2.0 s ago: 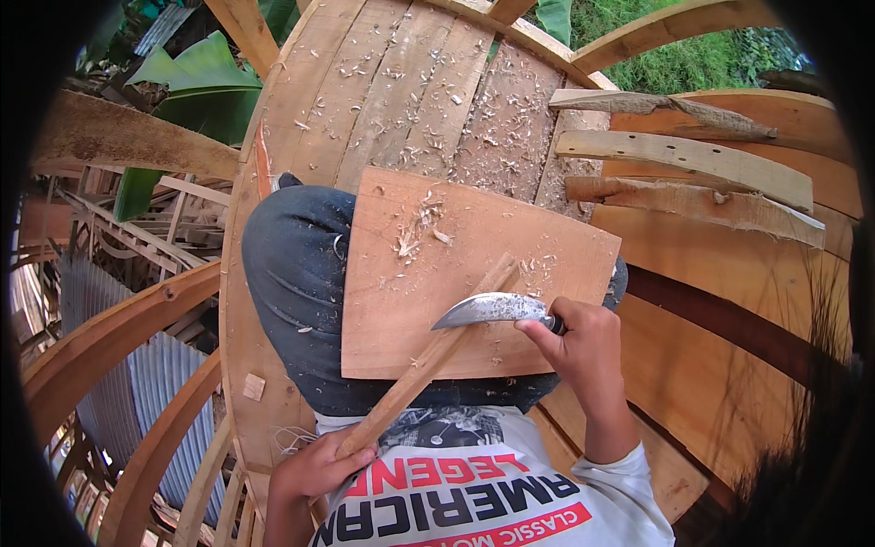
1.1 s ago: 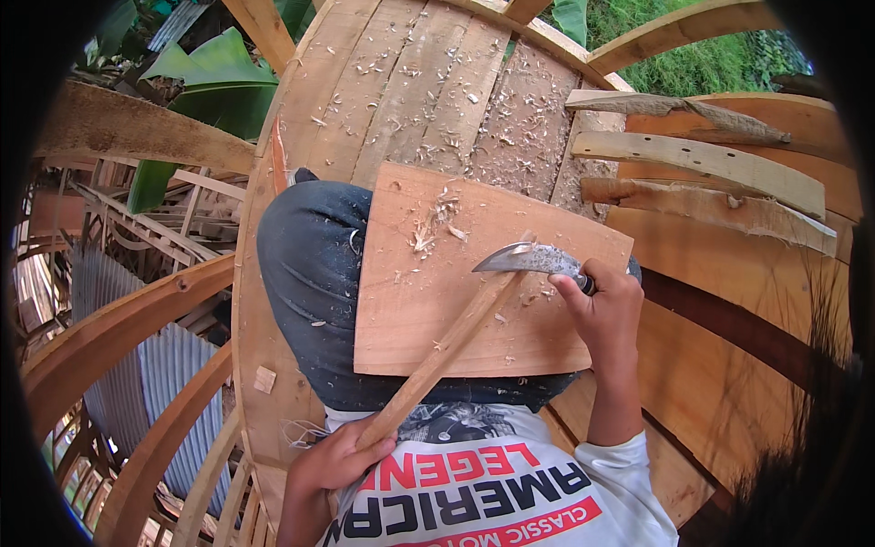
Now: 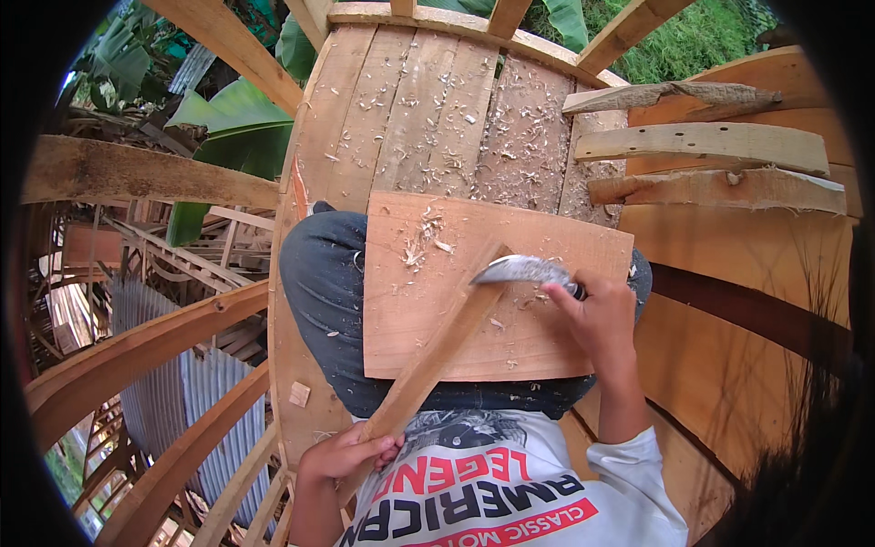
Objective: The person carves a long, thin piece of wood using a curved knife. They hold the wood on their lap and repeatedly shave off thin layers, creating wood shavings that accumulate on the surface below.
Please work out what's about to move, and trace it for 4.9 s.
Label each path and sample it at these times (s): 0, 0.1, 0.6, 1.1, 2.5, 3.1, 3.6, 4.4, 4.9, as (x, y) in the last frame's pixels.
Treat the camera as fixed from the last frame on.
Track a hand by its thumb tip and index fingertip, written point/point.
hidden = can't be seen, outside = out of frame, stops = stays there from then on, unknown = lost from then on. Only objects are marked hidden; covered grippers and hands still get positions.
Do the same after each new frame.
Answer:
curved knife with dark handle: (535, 269) (616, 208) (571, 267) (553, 276) (520, 327) (529, 336) (637, 222) (573, 302) (633, 218)
long thin piece of wood: (428, 365) (431, 361) (448, 317) (410, 332) (448, 340) (461, 353) (464, 363) (457, 355) (457, 357)
left hand: (392, 440)/(400, 442) (389, 443)/(399, 442) (408, 432)/(378, 405) (401, 440)/(362, 409) (412, 446)/(373, 420) stops
right hand: (556, 275)/(585, 285) (615, 239)/(629, 269) (574, 287)/(582, 306) (562, 295)/(578, 309) (523, 345)/(575, 344) (544, 342)/(588, 347) (623, 245)/(645, 277) (578, 318)/(617, 331) (623, 255)/(645, 286)

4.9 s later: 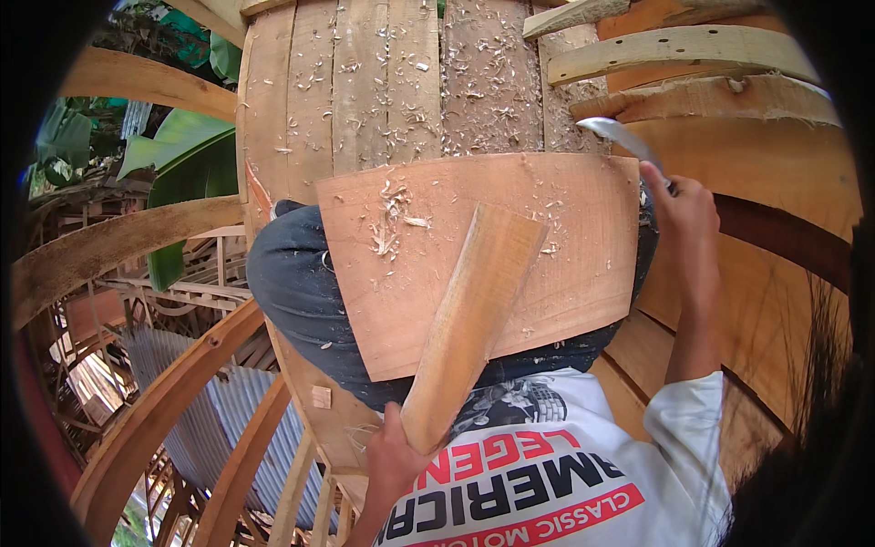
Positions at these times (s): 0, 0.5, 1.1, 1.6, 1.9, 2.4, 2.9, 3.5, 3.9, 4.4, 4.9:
curved knife with dark handle: (632, 141) (543, 245) (538, 267) (546, 205) (676, 128) (603, 127) (564, 193) (585, 213) (617, 198) (641, 190) (640, 201)
long thin piece of wood: (469, 325) (460, 310) (457, 318) (451, 303) (455, 320) (453, 317) (450, 306) (476, 240) (542, 157) (588, 63) (624, 114)
left hand: (441, 432)/(402, 415) (441, 429)/(400, 413) (445, 431)/(404, 412) (451, 419)/(403, 405) (444, 427)/(402, 412) (444, 429)/(403, 413) (438, 432)/(412, 395) (470, 423)/(447, 380) (542, 361)/(495, 296) (543, 311)/(427, 264) (532, 313)/(446, 280)
right hand: (629, 185)/(658, 215) (550, 261)/(600, 255) (546, 287)/(598, 275) (550, 222)/(604, 221) (664, 158)/(683, 206) (619, 153)/(656, 190) (571, 217)/(594, 238) (598, 237)/(590, 257) (624, 219)/(606, 255) (621, 226)/(616, 262) (625, 243)/(613, 274)

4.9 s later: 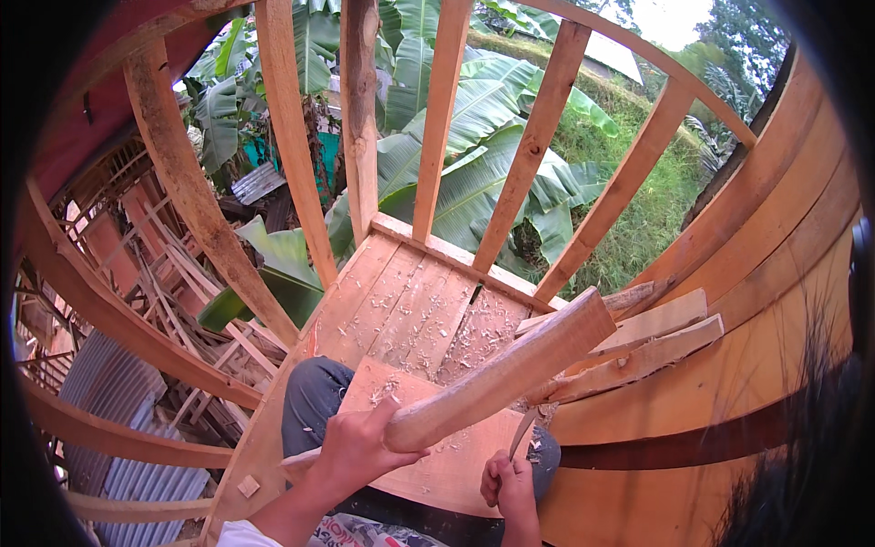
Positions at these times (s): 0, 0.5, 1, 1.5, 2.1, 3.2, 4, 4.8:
curved knife with dark handle: (521, 433) (463, 461) (410, 462) (426, 455) (476, 431) (429, 478) (448, 455) (468, 448)
long thin piece of wood: (500, 375) (375, 452) (394, 465) (395, 468) (402, 470) (410, 466) (409, 463) (417, 474)
left hand: (426, 456)/(393, 418) (342, 518)/(313, 503) (348, 520)/(327, 511) (351, 519)/(327, 510) (350, 521)/(328, 515) (332, 514)/(335, 493) (335, 526)/(343, 493) (335, 533)/(349, 496)
right hand: (502, 454)/(494, 477) (458, 471)/(471, 489) (414, 471)/(444, 478) (422, 459)/(462, 459) (475, 435)/(502, 449) (426, 481)/(464, 485) (452, 451)/(493, 455) (467, 452)/(506, 458)

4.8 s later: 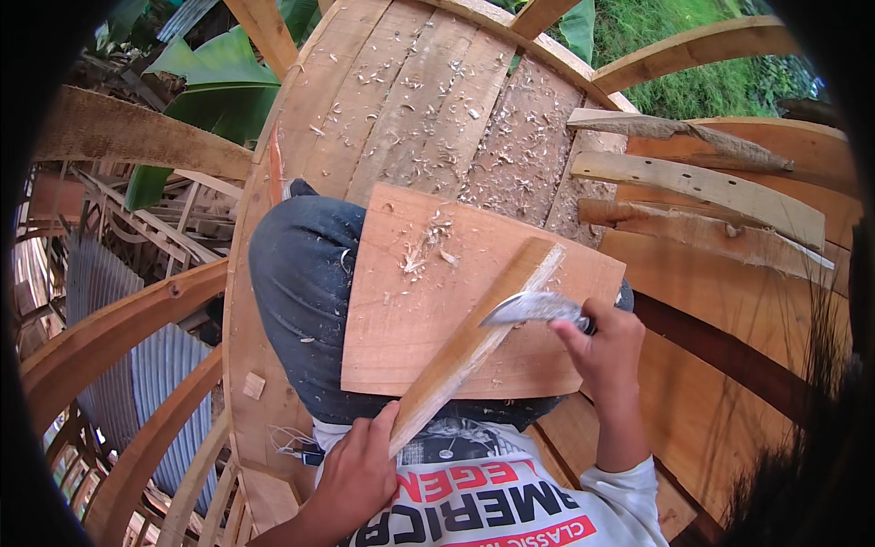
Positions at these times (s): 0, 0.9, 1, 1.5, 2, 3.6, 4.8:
curved knife with dark handle: (544, 306) (573, 285) (591, 258) (615, 227) (559, 284) (468, 369) (553, 280)
long thin piece of wood: (473, 346) (479, 343) (480, 342) (472, 353) (440, 328) (426, 316) (446, 325)
left hand: (386, 459)/(390, 405) (392, 454)/(397, 400) (389, 454)/(396, 401) (388, 453)/(391, 409) (383, 443)/(373, 394) (399, 432)/(348, 394) (409, 437)/(363, 405)
right hand: (549, 319)/(590, 323) (571, 296)/(606, 310) (590, 279)/(614, 302) (616, 257)/(621, 289) (541, 317)/(554, 334) (486, 388)/(516, 381) (564, 308)/(594, 321)

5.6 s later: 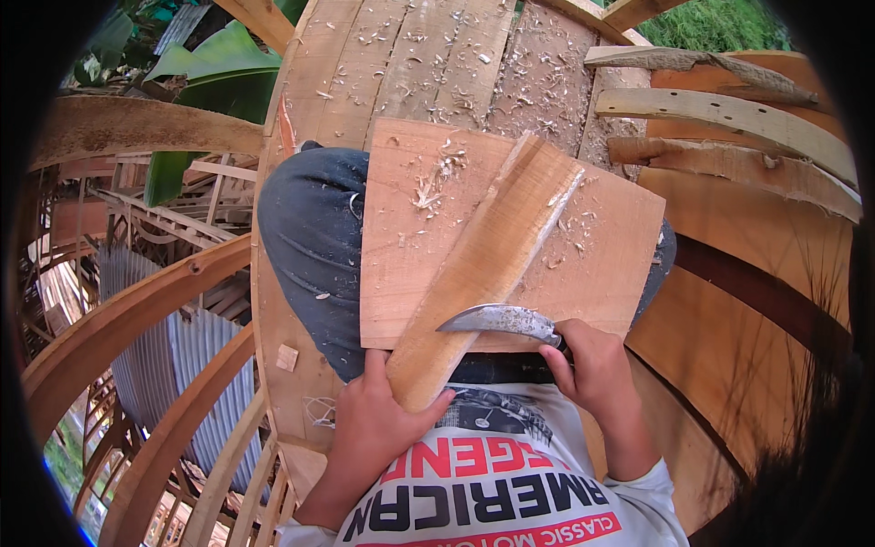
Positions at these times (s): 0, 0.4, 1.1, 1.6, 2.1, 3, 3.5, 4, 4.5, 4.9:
curved knife with dark handle: (509, 320) (615, 216) (619, 225) (551, 282) (526, 337) (700, 197) (562, 298) (629, 223) (550, 316) (633, 221)
long thin piece of wood: (481, 269) (480, 273) (488, 278) (498, 278) (505, 281) (515, 296) (510, 288) (517, 285) stops
left hand: (447, 393)/(392, 346) (437, 399)/(390, 350) (433, 402)/(397, 354) (433, 400)/(399, 354) (433, 402)/(400, 354) (431, 411)/(399, 368) (436, 406)/(403, 359) (439, 402)/(409, 353) stops
right hand: (538, 353)/(554, 335) (624, 270)/(634, 267) (620, 264)/(646, 276) (562, 306)/(603, 312) (541, 345)/(589, 342) (680, 232)/(694, 267) (566, 315)/(618, 312) (624, 247)/(661, 269) (555, 331)/(607, 322) (626, 246)/(659, 263)

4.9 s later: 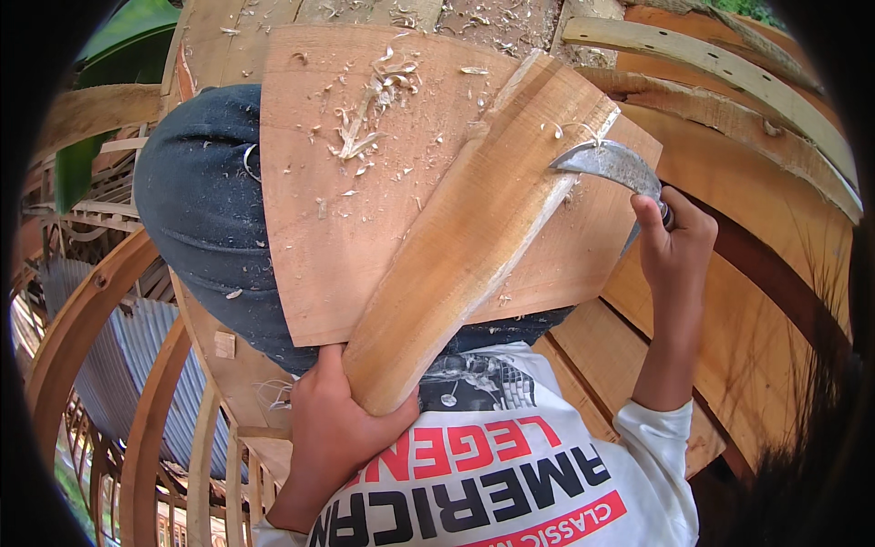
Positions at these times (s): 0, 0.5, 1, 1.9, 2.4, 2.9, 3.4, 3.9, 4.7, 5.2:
curved knife with dark handle: (622, 165) (601, 170) (597, 168) (574, 147) (581, 170) (562, 204) (510, 240) (552, 186) (557, 185) (607, 173)
long thin piece of wood: (477, 232) (483, 232) (472, 234) (435, 219) (431, 230) (421, 242) (409, 235) (410, 226) (391, 222) (404, 219)
left hand: (399, 389)/(360, 341) (408, 391)/(364, 341) (405, 386)/(361, 342) (402, 384)/(352, 340) (391, 393)/(345, 348) (384, 393)/(338, 344) (384, 391)/(339, 341) (384, 387)/(337, 337) stops
right hand: (617, 195)/(648, 215) (599, 213)/(645, 238) (584, 214)/(629, 238) (576, 210)/(601, 232) (572, 274)/(561, 252) (594, 292)/(574, 281) (551, 306)/(538, 288) (568, 277)/(561, 253) (572, 286)/(542, 278) (593, 242)/(582, 226)

